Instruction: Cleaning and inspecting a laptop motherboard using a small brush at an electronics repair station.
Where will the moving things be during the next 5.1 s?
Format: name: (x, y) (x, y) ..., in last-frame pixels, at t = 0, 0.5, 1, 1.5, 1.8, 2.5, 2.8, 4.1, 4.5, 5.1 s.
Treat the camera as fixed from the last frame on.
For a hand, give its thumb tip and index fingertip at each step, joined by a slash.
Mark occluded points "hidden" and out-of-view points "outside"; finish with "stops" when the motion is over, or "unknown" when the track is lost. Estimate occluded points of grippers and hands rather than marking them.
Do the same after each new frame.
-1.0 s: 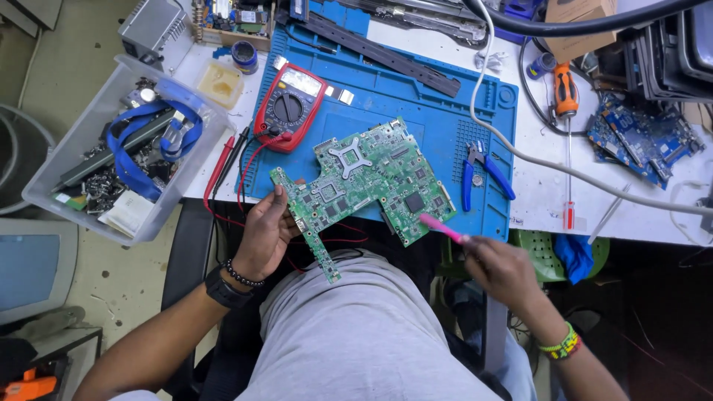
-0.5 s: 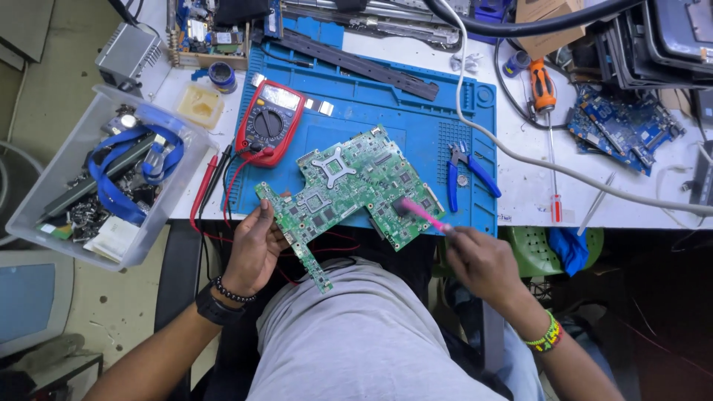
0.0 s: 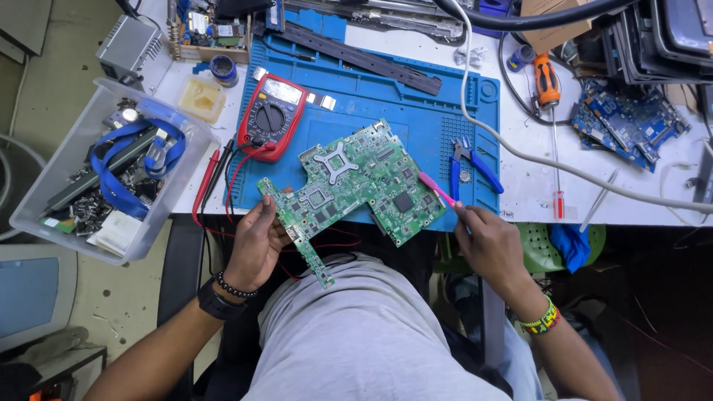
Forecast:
green laptop motherboard: (354, 192) (353, 191) (352, 191) (353, 188) (358, 189) (416, 214) (399, 183) (377, 239) (370, 236) (360, 232)
pink toothbrush: (442, 195) (430, 202) (417, 184) (438, 155) (446, 168) (565, 181) (518, 175) (477, 266) (539, 161) (539, 154)
left hand: (268, 191)/(281, 207) (266, 192)/(276, 208) (269, 189)/(280, 209) (284, 202)/(289, 204) (302, 221)/(295, 202) (318, 238)/(328, 212) (314, 179)/(317, 156) (306, 300)/(319, 297) unknown
right hand: (458, 220)/(458, 214) (447, 230)/(445, 218) (435, 213)/(431, 205) (454, 178)/(450, 170) (442, 186)/(453, 171) (511, 198)/(510, 197) (482, 186)/(491, 207) (488, 235)/(468, 235) (548, 180)/(558, 163) (548, 176)/(553, 163)

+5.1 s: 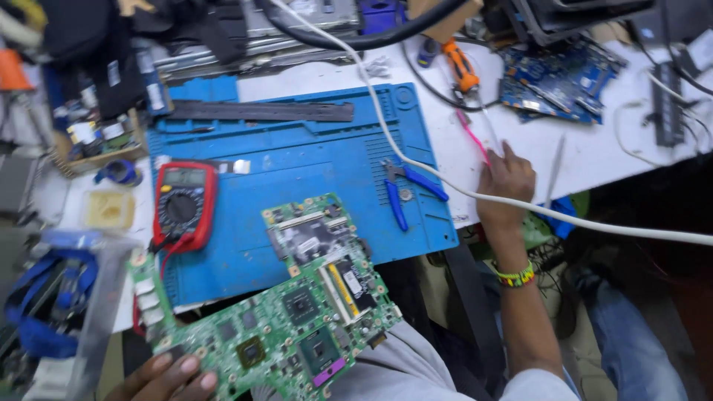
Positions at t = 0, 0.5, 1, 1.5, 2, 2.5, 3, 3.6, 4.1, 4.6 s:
green laptop motherboard: (284, 312) (322, 333) (345, 248) (319, 237) (310, 233) (305, 230) (297, 228) stops
black multimeter probe: (146, 278) (146, 278) (146, 278) (146, 278) (146, 278) (146, 278) (146, 278) (146, 278) (146, 278) (158, 295)
left hand: outside/(217, 375) (212, 383)/(186, 340) (255, 294)/(254, 289) (215, 284)/(240, 258) (225, 269)/(233, 254) (241, 270)/(235, 246) (231, 274)/(239, 253) (223, 278)/(229, 265) (183, 278)/(182, 261) (148, 320)/(140, 317)
right hand: (487, 165)/(488, 151) (404, 251)/(371, 243) (404, 203)/(416, 169) (374, 189)/(383, 169) (362, 200)/(374, 158) (356, 203)/(363, 174) (382, 203)/(388, 182) (465, 160)/(478, 150) (492, 216)/(491, 206) unknown

